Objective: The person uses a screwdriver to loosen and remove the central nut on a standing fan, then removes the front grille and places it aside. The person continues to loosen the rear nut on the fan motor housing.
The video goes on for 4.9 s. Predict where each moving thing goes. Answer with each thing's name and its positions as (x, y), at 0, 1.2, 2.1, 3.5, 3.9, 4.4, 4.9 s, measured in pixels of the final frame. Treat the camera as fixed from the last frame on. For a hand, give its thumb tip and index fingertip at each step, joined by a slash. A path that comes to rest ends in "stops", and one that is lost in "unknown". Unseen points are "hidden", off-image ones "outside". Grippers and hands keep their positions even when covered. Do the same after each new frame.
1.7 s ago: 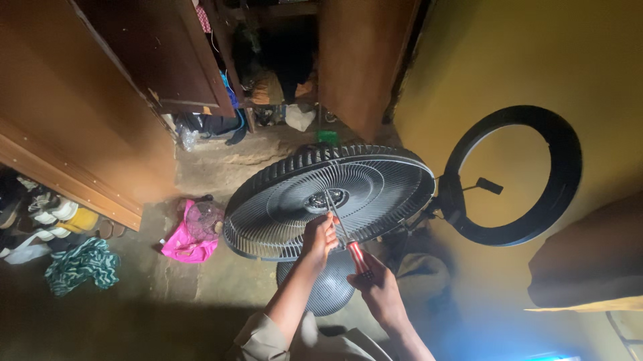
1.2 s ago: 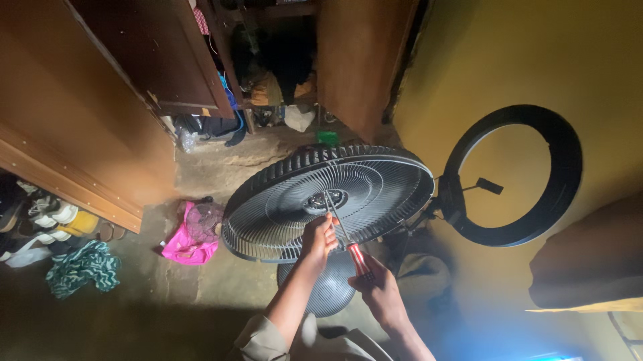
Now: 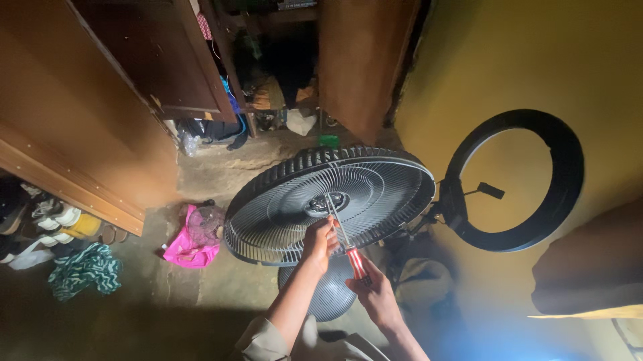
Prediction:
left hand: (331, 219)/(336, 227) (339, 220)/(335, 236) (338, 210)/(341, 228) (338, 206)/(340, 219) (337, 201)/(339, 216) (336, 204)/(343, 219) (341, 207)/(340, 219)
right hand: (347, 283)/(355, 253) (353, 283)/(352, 252) (362, 278)/(372, 271) (344, 286)/(365, 269) (348, 283)/(367, 266) (354, 289)/(373, 266) (364, 280)/(381, 269)

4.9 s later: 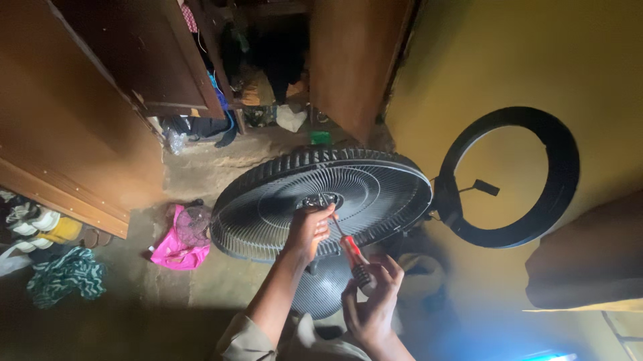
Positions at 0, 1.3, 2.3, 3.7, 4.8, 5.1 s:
left hand: (333, 203)/(333, 216) (318, 191)/(329, 190) (317, 187)/(332, 184) (320, 191)/(329, 186) stops
right hand: (357, 277)/(373, 265) (350, 276)/(368, 268) (348, 280)/(368, 267) (350, 271)/(366, 267) (347, 272)/(356, 261) (355, 276)/(366, 267)

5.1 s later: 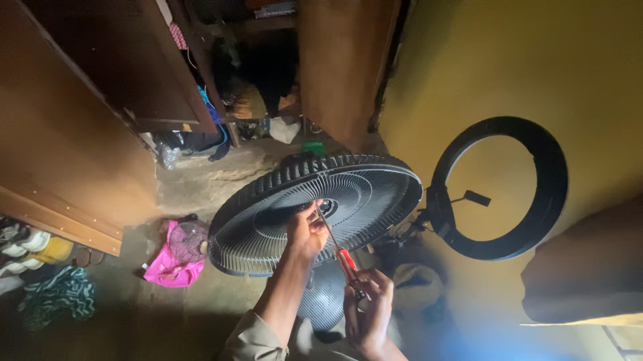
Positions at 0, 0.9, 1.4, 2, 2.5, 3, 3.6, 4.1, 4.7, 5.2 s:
red-handled screwdriver: (341, 252) (343, 225) (353, 207) (357, 203) (383, 246) (398, 311) outside (487, 357) outside outside
black rear fan grille: (315, 213) (315, 213) (315, 213) (323, 236) (304, 241) stops
small metal screws: hidden hidden hidden hidden hidden hidden (405, 301) outside hidden hidden
left hand: (312, 202)/(320, 201) (301, 208)/(307, 206) (299, 212)/(300, 216) (303, 226)/(309, 238) (308, 211)/(325, 211) (308, 217)/(323, 212) (406, 271)/(421, 280) (497, 339)/outside outside outside
right hand: (351, 289)/(361, 281) (351, 268)/(350, 262) (362, 252)/(361, 243) (362, 242)/(362, 236) (385, 293)/(388, 287) (428, 345)/(423, 334) outside outside outside outside

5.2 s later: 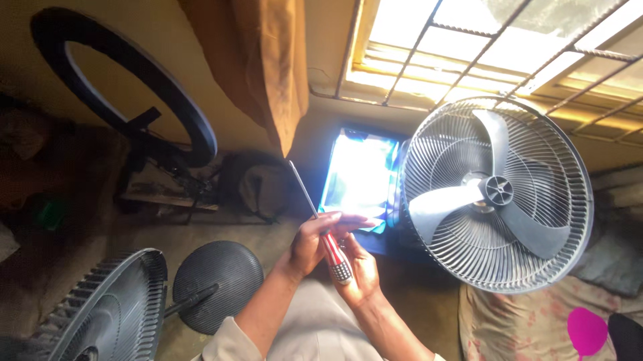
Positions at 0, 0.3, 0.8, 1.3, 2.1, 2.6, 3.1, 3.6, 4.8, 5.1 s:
red-handled screwdriver: (323, 230) (335, 223) (319, 204) (312, 232) (300, 242) (286, 250) (255, 296) outside outside outside
black rear fan grille: (100, 316) (100, 316) (100, 316) (100, 316) (100, 316) (100, 316) (100, 316) outside outside outside
left hand: (336, 216)/(366, 217) (349, 222)/(377, 218) (330, 188)/(342, 189) (329, 225)/(337, 222) (316, 232)/(326, 230) (298, 237)/(303, 231) (251, 267)/(266, 277) outside outside outside
right hand: (352, 235)/(340, 228) (359, 225)/(346, 220) (351, 230)/(349, 225) (369, 183)/(367, 183) (371, 185)/(370, 173) (330, 222)/(328, 219) (271, 282)/(267, 282) (233, 249)/(229, 233) (209, 280)/(187, 260) (225, 253)/(208, 253)

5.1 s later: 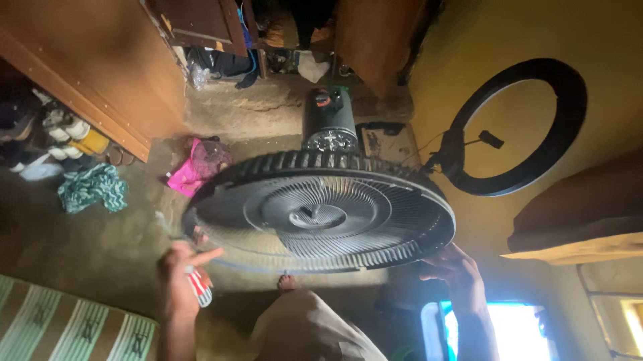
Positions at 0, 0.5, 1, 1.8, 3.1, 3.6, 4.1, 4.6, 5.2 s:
red-handled screwdriver: (188, 268) outside hidden hidden (163, 296) (290, 253) (563, 341) outside outside
black rear fan grille: (320, 214) outside outside (357, 348) (372, 354) outside outside outside outside
left hand: (177, 241)/(192, 249) (109, 314)/(115, 269) (233, 264)/(210, 212) (222, 303)/(212, 248) (207, 280)/(177, 231) (333, 270)/(343, 215) outside/(619, 344) outside outside
right hand: (453, 258)/(433, 239) (526, 248)/(481, 243) (594, 320)/(588, 257) (490, 308)/(510, 269) (519, 334)/(543, 290) outside outside outside outside

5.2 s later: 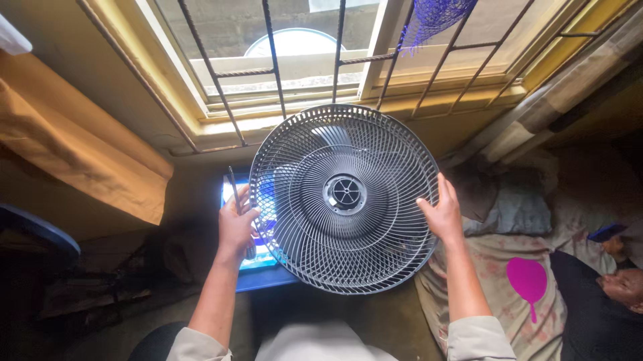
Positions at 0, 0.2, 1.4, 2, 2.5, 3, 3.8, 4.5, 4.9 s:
red-handled screwdriver: (240, 211) (239, 207) outside outside outside outside outside outside outside
standing fan body with black motor housing: (159, 344) (159, 344) (159, 344) (159, 344) (159, 344) (159, 344) outside outside outside
left hand: (258, 211)/(249, 184) (260, 203)/(248, 183) outside outside outside outside outside outside outside
right hand: (420, 198)/(442, 173) (420, 195)/(440, 171) outside outside outside outside outside outside outside

